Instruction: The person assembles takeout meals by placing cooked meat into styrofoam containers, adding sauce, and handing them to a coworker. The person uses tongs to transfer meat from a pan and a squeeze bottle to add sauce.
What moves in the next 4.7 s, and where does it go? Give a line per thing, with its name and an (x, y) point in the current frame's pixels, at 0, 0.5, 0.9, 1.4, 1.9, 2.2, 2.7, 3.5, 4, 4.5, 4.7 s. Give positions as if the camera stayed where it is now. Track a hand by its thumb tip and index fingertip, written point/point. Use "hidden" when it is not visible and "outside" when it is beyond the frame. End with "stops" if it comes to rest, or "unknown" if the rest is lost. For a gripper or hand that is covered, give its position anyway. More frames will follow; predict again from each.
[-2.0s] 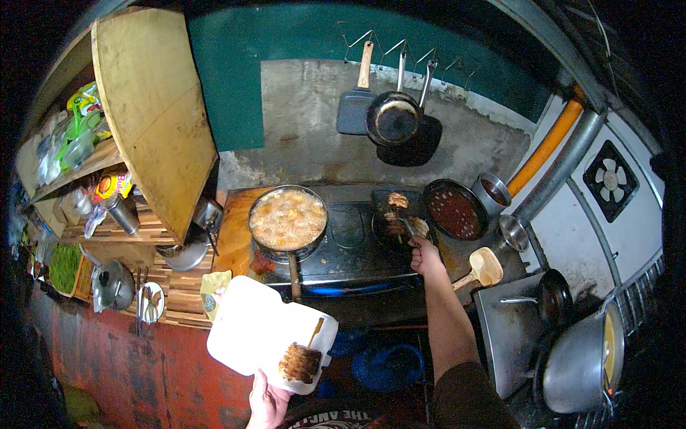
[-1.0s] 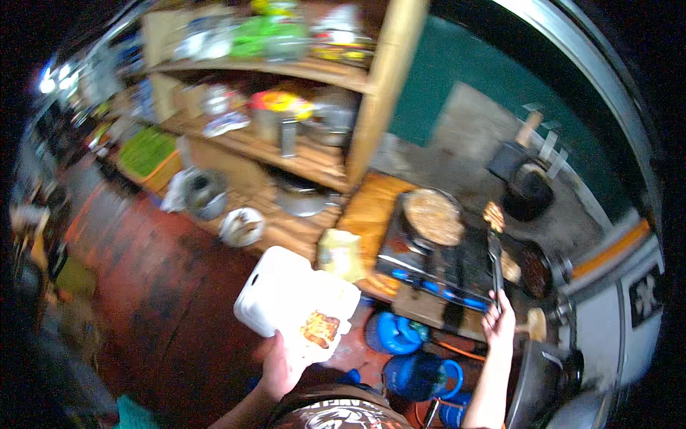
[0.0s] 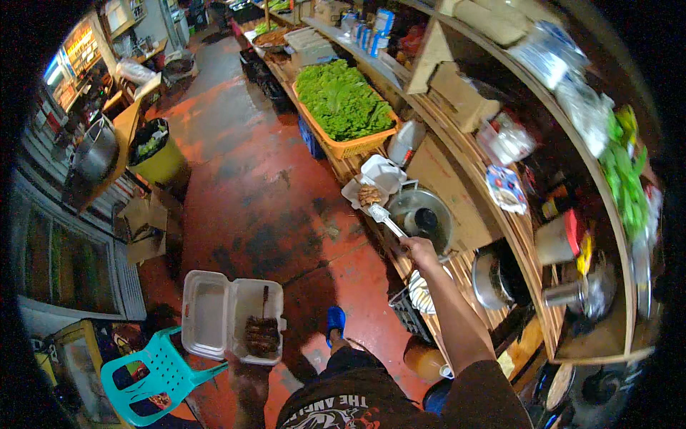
large white styrofoam clamshell container with meat skewer: (233, 317) (238, 239) (263, 189) (253, 176) (289, 172) (313, 170) (466, 359) outside (451, 398) (444, 403) (443, 403)
metal tongs: (390, 225) (374, 192) (373, 182) (361, 184) (362, 178) (407, 210) outside outside (515, 421) (569, 410) (565, 405)
grilled piece of meat: (370, 195) (355, 194) (359, 191) stops
left hand: (223, 350)/(247, 330) (225, 266)/(249, 252) (240, 206)/(265, 207) (231, 188)/(254, 192) unknown
right hand: (402, 239)/(401, 246) (387, 207)/(397, 215) (386, 211)/(401, 217) (381, 214)/(388, 213) (385, 213)/(397, 210) (407, 269)/(421, 273) outside outside (476, 427)/(475, 426) (555, 411)/(552, 418) (554, 404)/(554, 409)

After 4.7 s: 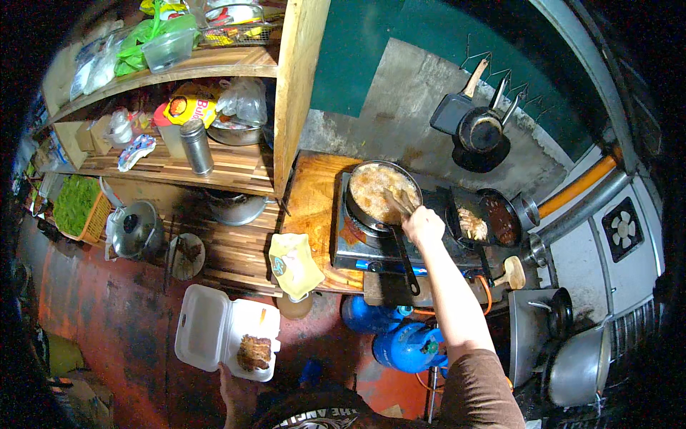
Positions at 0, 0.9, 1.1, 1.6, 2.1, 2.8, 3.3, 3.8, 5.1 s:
large white styrofoam clamshell container with meat skewer: (227, 332) (232, 333) (225, 338) (231, 332) (198, 339) (84, 341) (64, 326) (48, 296) hidden
small white styrofoam clamshell container: (112, 235) (112, 235) (112, 235) (112, 235) (112, 235) (112, 235) (116, 234) (124, 246) hidden
metal tongs: (400, 205) (414, 206) (407, 207) (409, 203) (302, 270) (259, 269) hidden hidden hidden
grilled piece of meat: (115, 247) (115, 247) (115, 247) (115, 247) (115, 247) (115, 247) (121, 249) (132, 264) hidden
left hand: (217, 363)/(237, 350) (214, 368)/(231, 353) (215, 370)/(233, 355) (219, 366)/(238, 354) (203, 374)/(209, 357) (86, 367)/(96, 352) (62, 341)/(70, 330) (44, 309)/(54, 303) unknown
right hand: (406, 216)/(419, 219) (411, 207)/(416, 217) (423, 207)/(421, 220) (414, 214)/(432, 219) (317, 289)/(333, 282) (176, 346)/(182, 344) (140, 261)/(137, 265) (153, 269)/(152, 271) unknown

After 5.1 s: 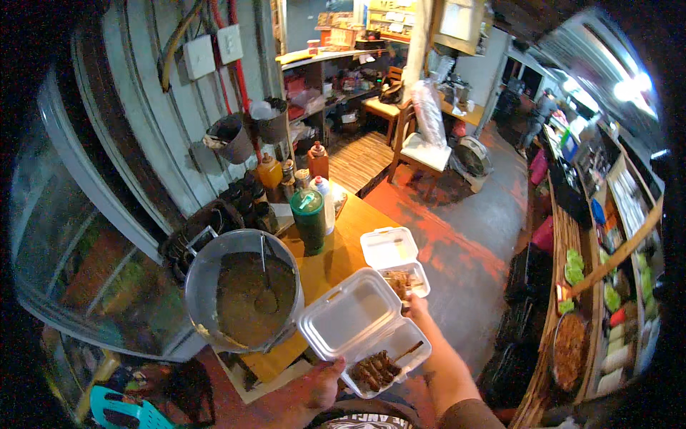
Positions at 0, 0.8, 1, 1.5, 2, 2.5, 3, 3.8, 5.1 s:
large white styrofoam clamshell container with meat skewer: (364, 334) (289, 245) (232, 277) (166, 361) (197, 341) (268, 305) (261, 292) (354, 243) (361, 240)
small white styrofoam clamshell container: (394, 264) (359, 251) stops
grilled piece of meat: (400, 282) (357, 267) stops
squeeze bottle of creamy white sauce: (324, 206) (324, 206) (324, 206) (324, 206) (330, 201) (323, 196) (406, 180) (436, 149) (426, 181)
left hand: (339, 359)/(348, 353) (284, 280)/(288, 265) (259, 325)/(237, 312) (184, 401)/(178, 391) (194, 392)/(201, 374) (287, 361)/(275, 338) (271, 347)/(277, 329) (366, 260)/(384, 259) (377, 261)/(397, 261)
right hand: (408, 297)/(408, 294) (378, 345)/(378, 350) (371, 351)/(370, 351) (343, 206)/(345, 198) (325, 222)/(325, 195) (324, 203)/(316, 184) (412, 184)/(387, 163) (421, 181)/(403, 188) (421, 212)/(400, 214)

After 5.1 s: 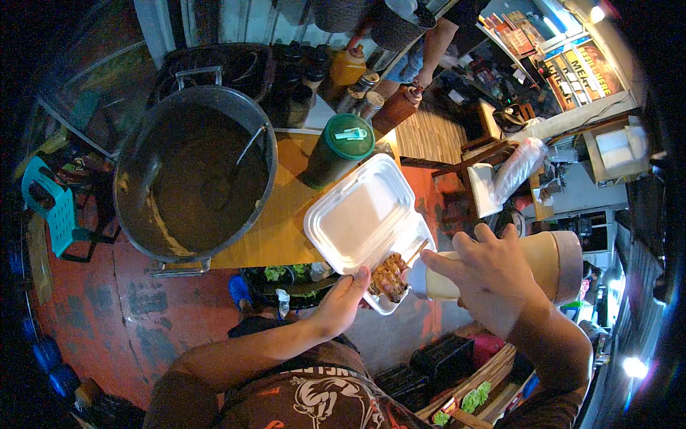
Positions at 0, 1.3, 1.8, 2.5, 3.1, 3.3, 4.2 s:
large white styrofoam clamshell container with meat skewer: (370, 232) (273, 265) (291, 231) (286, 237) stops
squeeze bottle of creamy white sauce: (502, 268) (384, 275) (401, 242) (363, 274) (438, 261) (426, 257) (385, 246)
left hand: (362, 268)/(380, 283) (263, 283)/(269, 276) (285, 249)/(282, 251) (359, 298)/(377, 262) (410, 339)/(434, 182) (387, 312)/(384, 190) (364, 265)/(347, 228)
right hand: (459, 284)/(438, 257) (397, 256)/(377, 253) (415, 222)/(397, 225) (379, 239)/(347, 236) (410, 277)/(442, 243) (418, 264)/(464, 225) (375, 269)/(436, 243)

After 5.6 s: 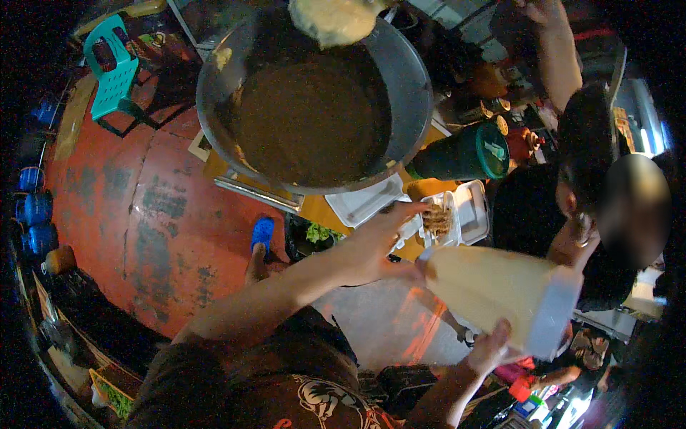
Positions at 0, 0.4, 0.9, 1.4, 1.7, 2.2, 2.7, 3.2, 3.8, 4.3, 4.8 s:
squeeze bottle of creamy white sauce: (498, 297) (494, 307) (480, 286) (448, 263) (455, 268) (451, 268) (451, 272) (444, 271) (444, 265) (475, 281) (526, 287)
left hand: (415, 271)/(419, 213) (357, 230)/(365, 228) (354, 260)/(355, 262) (411, 241)/(431, 246) (418, 245)/(436, 249) (411, 247)/(433, 249) (409, 252)/(435, 257) (403, 254)/(426, 260) (404, 249)/(425, 257) (441, 261)/(449, 268) (483, 260)/(495, 262)
right hand: (498, 318)/(540, 312) (487, 346)/(528, 330) (468, 278)/(513, 289) (458, 275)/(497, 275) (460, 279)/(489, 269) (458, 280)/(486, 272) (447, 289)/(479, 279) (446, 286)/(473, 275) (450, 278)/(478, 268) (486, 306)/(505, 295) (539, 324)/(543, 303)

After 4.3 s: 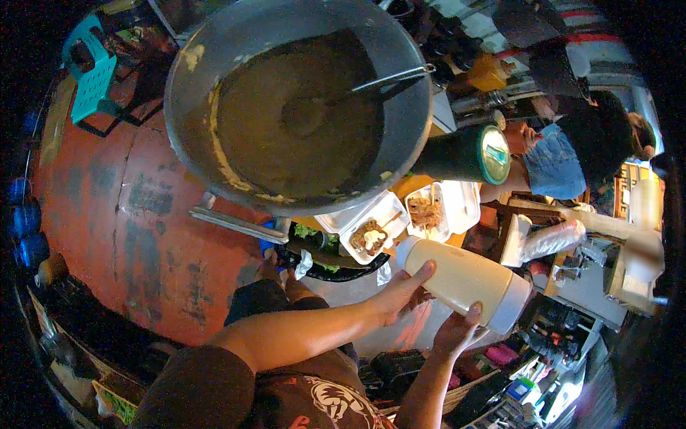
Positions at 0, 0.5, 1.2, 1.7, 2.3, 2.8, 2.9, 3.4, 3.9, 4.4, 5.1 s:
squeeze bottle of creamy white sauce: (463, 281) (515, 289) (445, 247) (471, 261) (500, 267) (481, 230) (481, 232) (481, 248) stops
left hand: (428, 262)/(437, 266) (472, 264)/(484, 262) (395, 234)/(422, 230) (427, 247)/(442, 247) (456, 245)/(479, 249) (439, 211)/(462, 214) (438, 213)/(461, 215) (434, 228)/(461, 234) stops
right hand: (474, 307)/(494, 294) (527, 326)/(533, 303) (449, 263)/(480, 246) (484, 287)/(500, 269) (490, 287)/(509, 269) (475, 241)/(504, 231) (475, 241)/(503, 232) (471, 254)/(497, 243) (468, 262)/(495, 250) (459, 259)/(478, 248) (458, 259)/(478, 248)

